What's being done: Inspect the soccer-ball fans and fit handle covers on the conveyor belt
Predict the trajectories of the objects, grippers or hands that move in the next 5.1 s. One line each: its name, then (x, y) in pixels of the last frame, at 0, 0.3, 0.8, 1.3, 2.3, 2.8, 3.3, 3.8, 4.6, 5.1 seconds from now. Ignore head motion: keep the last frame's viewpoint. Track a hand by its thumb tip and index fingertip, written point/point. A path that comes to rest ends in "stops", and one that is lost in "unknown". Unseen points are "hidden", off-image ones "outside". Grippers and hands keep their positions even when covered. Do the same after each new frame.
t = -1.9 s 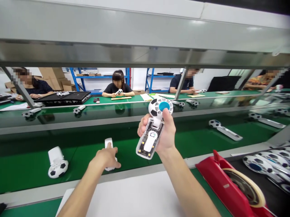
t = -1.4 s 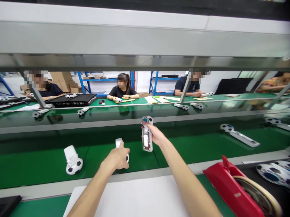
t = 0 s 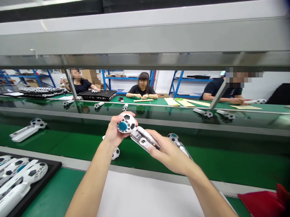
soccer-ball handheld fan: (137, 133) (138, 134) (138, 128) (137, 130) (163, 120) (167, 119) (171, 119) (171, 118) (220, 147) (222, 140)
soccer-ball handheld fan: (114, 151) (114, 151) (114, 151) (114, 151) (136, 147) (140, 147) (142, 146) (138, 144) (137, 134) (130, 137)
left hand: (123, 116)/(133, 116) (126, 116)/(134, 116) (124, 111)/(128, 108) (121, 108)/(127, 109) unknown
right hand: (149, 149)/(141, 137) (149, 151)/(139, 137) (151, 143)/(144, 126) (147, 150)/(140, 124) (163, 133)/(160, 119) (172, 127)/(164, 123) (172, 134)/(167, 125) (172, 131)/(168, 122) (204, 131)/(204, 130) (192, 130)/(197, 131)

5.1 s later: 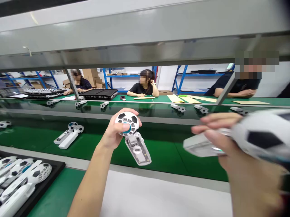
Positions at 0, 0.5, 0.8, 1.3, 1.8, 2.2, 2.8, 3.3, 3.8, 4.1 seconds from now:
soccer-ball handheld fan: (238, 140) (173, 140) (173, 145) (196, 150) stops
soccer-ball handheld fan: (133, 137) (134, 137) (134, 137) (139, 138) (143, 137) (143, 137) (157, 125) (164, 121) (171, 120) (170, 118)
soccer-ball handheld fan: (72, 137) (72, 137) (72, 137) (72, 137) (72, 137) (72, 137) (93, 141) (99, 140) (109, 135) (113, 124)
left hand: (129, 126)/(136, 115) (132, 122)/(136, 114) (135, 121)/(136, 115) (132, 112)/(135, 112) (136, 113)/(136, 113) (130, 108)/(136, 112) (107, 123)/(103, 122) (109, 137)/(100, 129) (111, 127)/(109, 126) (113, 117)/(116, 117)
right hand: (202, 128)/(208, 130) (165, 134)/(168, 127) (169, 137)/(170, 134) (146, 148)/(137, 136) (148, 147)/(142, 140) (148, 148)/(141, 136) (160, 137)/(154, 121) (168, 131)/(161, 114) (172, 131)/(165, 114) (172, 129)/(166, 112)

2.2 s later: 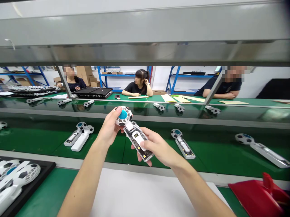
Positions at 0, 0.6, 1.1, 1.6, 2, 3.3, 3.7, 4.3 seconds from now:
soccer-ball handheld fan: (134, 134) (148, 121) (154, 118) (159, 116) (159, 115) hidden (160, 128) (159, 138)
soccer-ball handheld fan: (82, 139) (86, 140) (93, 139) (103, 134) (107, 122) (111, 129) (114, 129) (117, 129)
left hand: (122, 105)/(128, 110) (100, 122)/(97, 120) (102, 136)/(94, 128) (105, 125)/(102, 125) (106, 116)/(110, 116) (114, 123)/(127, 107) (117, 123)/(127, 109) (127, 124)/(124, 122)
right hand: (139, 144)/(132, 133) (150, 133)/(145, 119) (157, 128)/(152, 112) (161, 127)/(155, 111) (160, 125)/(156, 110) unknown

